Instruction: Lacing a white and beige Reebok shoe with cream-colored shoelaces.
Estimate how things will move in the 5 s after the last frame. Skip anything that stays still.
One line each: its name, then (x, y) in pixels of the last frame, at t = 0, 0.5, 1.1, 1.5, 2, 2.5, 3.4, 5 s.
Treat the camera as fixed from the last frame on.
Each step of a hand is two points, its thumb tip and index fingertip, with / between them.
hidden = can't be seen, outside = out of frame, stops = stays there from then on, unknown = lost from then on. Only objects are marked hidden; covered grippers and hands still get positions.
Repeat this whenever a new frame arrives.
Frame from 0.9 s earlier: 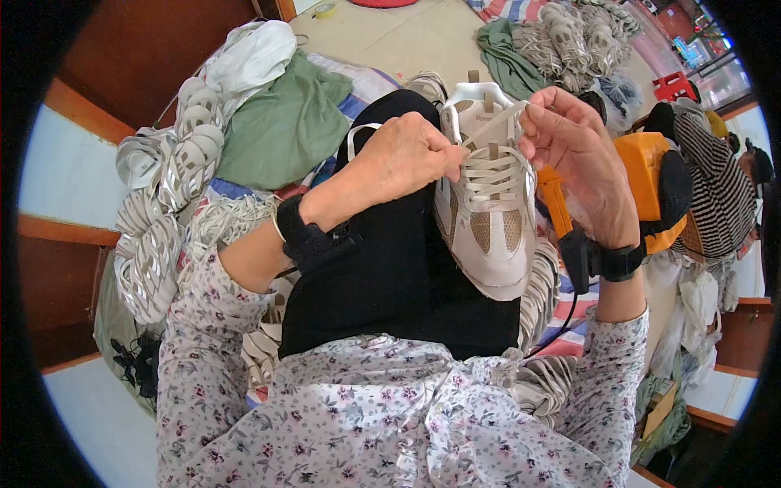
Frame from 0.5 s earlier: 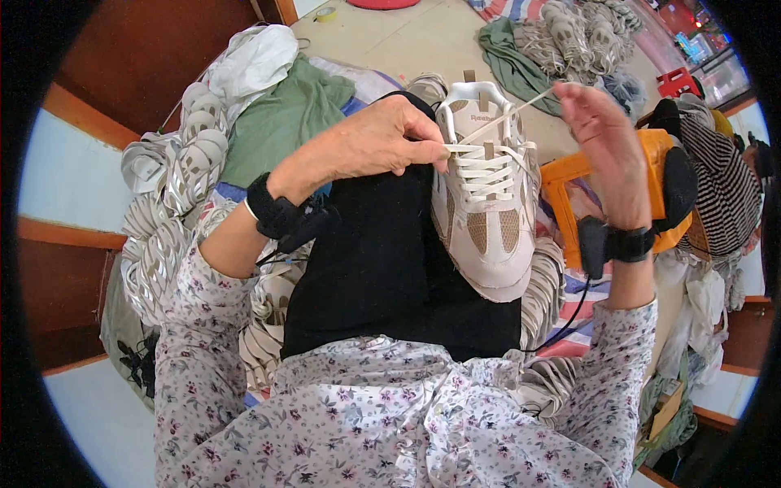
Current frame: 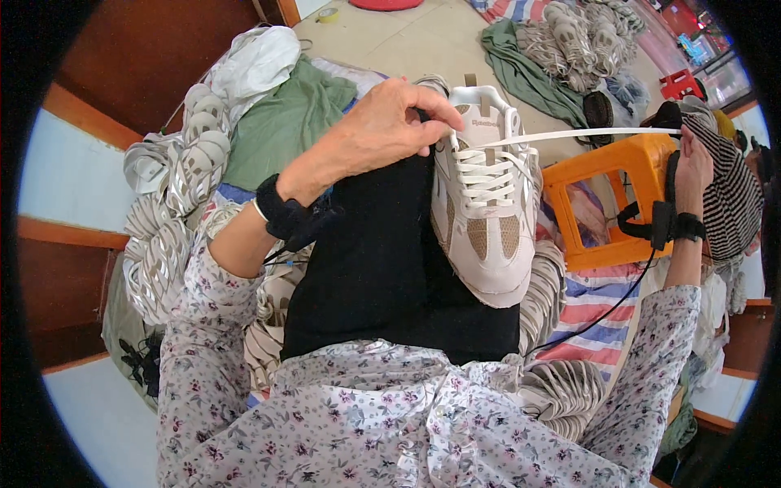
cream shoelace: (491, 149) (496, 160) (495, 174) (491, 170) (488, 159) (483, 152) (492, 158) (488, 152)
left hand: (453, 138)/(464, 134) (496, 130)/(497, 124) (505, 149)/(507, 143) (493, 132)/(490, 125) (389, 90)/(386, 88) (197, 112)/(195, 113) (433, 129)/(439, 125) (121, 144)/(125, 134)
right hand: (697, 136)/(690, 125) (585, 174)/(583, 161) (527, 162)/(527, 162) (520, 172)/(525, 172) (535, 164)/(540, 165) (532, 161)/(532, 153) (539, 145)/(527, 151) (693, 203)/(687, 183)

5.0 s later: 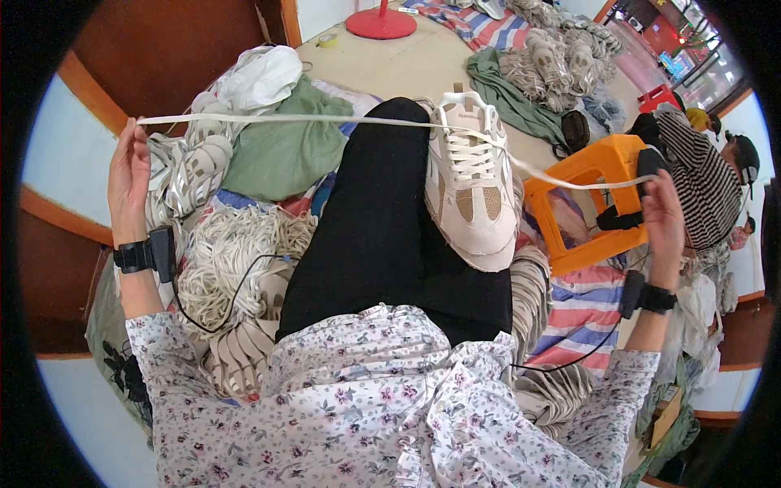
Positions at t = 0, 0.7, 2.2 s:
cream shoelace: (471, 139) (471, 145) (471, 162)
white and beige Reebok shoe: (471, 183) (471, 183) (478, 200)
left hand: (129, 131)/(134, 123) (384, 116)/(390, 128) (433, 137)/(425, 143)
right hand: (665, 187)/(657, 171) (509, 147)/(506, 145) (457, 133)/(456, 130)

